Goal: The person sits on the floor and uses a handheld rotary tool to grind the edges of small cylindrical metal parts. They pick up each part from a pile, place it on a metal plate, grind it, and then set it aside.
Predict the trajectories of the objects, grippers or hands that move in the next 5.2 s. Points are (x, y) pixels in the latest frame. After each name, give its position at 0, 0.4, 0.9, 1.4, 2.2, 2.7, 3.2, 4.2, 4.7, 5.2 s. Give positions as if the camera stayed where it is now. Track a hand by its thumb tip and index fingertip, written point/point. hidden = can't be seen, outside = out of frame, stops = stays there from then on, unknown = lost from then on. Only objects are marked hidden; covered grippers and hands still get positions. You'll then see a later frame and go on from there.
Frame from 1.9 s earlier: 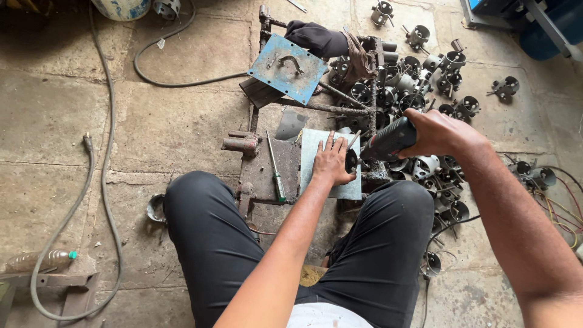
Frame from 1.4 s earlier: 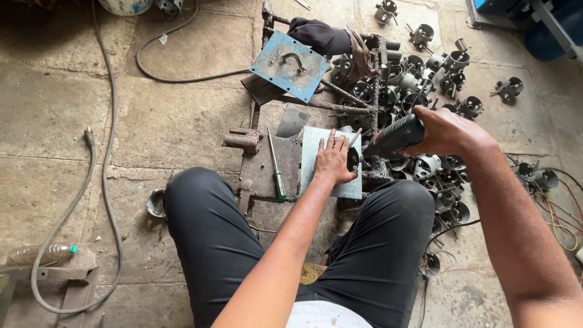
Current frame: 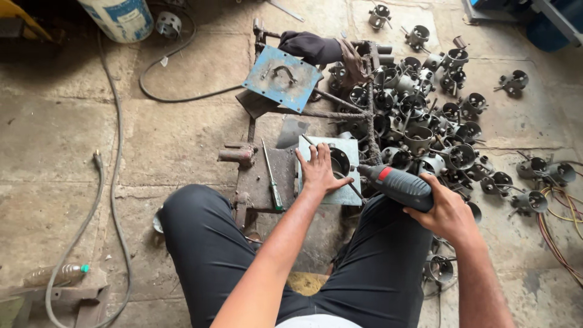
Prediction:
dark grey power drill with red band: (401, 186) (400, 182) (396, 169) (417, 179) (390, 145) (385, 146) (385, 149) (378, 149) stops
left hand: (351, 181)/(321, 142) (351, 176)/(321, 139) (352, 186)/(340, 146) (355, 186)/(342, 148) (344, 192)/(341, 149) (343, 193)/(340, 151) (341, 194)/(339, 151) (341, 190)/(339, 148) stops
right hand: (407, 209)/(421, 171) (406, 208)/(421, 171) (408, 194)/(411, 154) (428, 203)/(440, 165) (400, 164)/(406, 137) (400, 165)/(396, 136) (400, 168)/(396, 137) (393, 168)/(388, 139) (391, 170)/(386, 142) (394, 173)/(391, 131)

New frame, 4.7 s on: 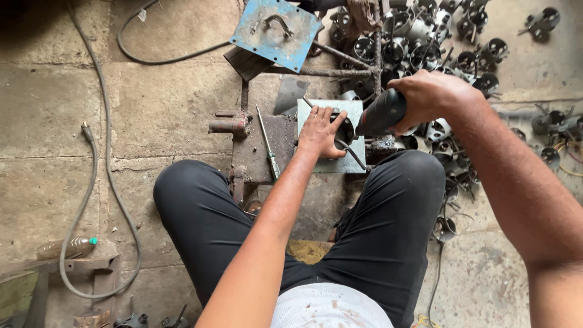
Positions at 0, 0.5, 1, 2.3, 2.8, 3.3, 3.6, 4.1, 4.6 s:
dark grey power drill with red band: (383, 112) (385, 114) (386, 114) (404, 98) (426, 155) (416, 153) (414, 151) (412, 132) (395, 114)
left hand: (343, 154)/(343, 109) (343, 152)/(341, 108) (344, 153)/(342, 108) (345, 154)/(334, 110) (349, 153)/(337, 116) stops
right hand: (400, 135)/(395, 102) (403, 138)/(402, 90) (406, 137)/(402, 102) (418, 121)/(416, 95) (431, 178)/(436, 141) (425, 179)/(433, 136) (422, 177)/(430, 138) (419, 156)/(434, 125) (409, 138)/(417, 106)

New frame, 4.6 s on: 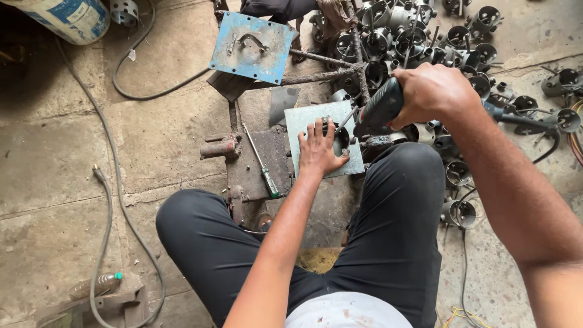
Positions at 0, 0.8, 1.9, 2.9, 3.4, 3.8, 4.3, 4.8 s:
dark grey power drill with red band: (381, 107) (378, 111) (374, 114) (374, 118) (372, 119) (371, 121) (375, 116) (378, 116)
right hand: (398, 129)/(403, 95) (390, 131)/(404, 108) (391, 134)/(394, 106) (394, 134)/(396, 108) (391, 134)/(394, 108) (394, 135)/(390, 110) (392, 138)/(386, 91) (410, 136)/(391, 88)

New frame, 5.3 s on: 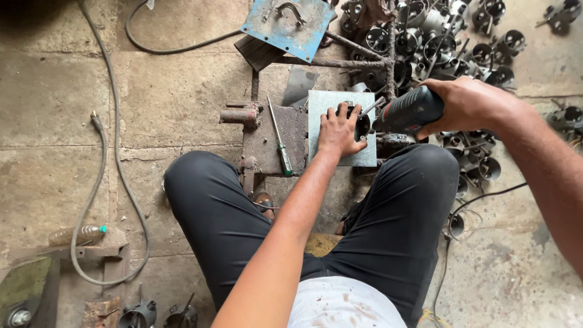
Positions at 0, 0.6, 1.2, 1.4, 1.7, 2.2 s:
dark grey power drill with red band: (410, 110) (409, 111) (452, 116) (471, 123) (478, 155) (454, 169)
cylindrical metal part with rods: (353, 125) (352, 125) (349, 120) (346, 116) (348, 123) (337, 123)
square galvanized metal plate: (343, 128) (340, 128) (336, 123) (337, 117) (345, 120) (335, 123)
left hand: (363, 145)/(356, 105) (361, 146)/(356, 104) (359, 145)/(357, 103) (346, 109)/(331, 89) (329, 110)/(323, 103) (330, 110)/(320, 108)
right hand: (422, 138)/(421, 95) (425, 134)/(424, 101) (467, 147)/(471, 103) (476, 157)/(496, 113) (467, 185)/(500, 150) (447, 204)/(483, 171)

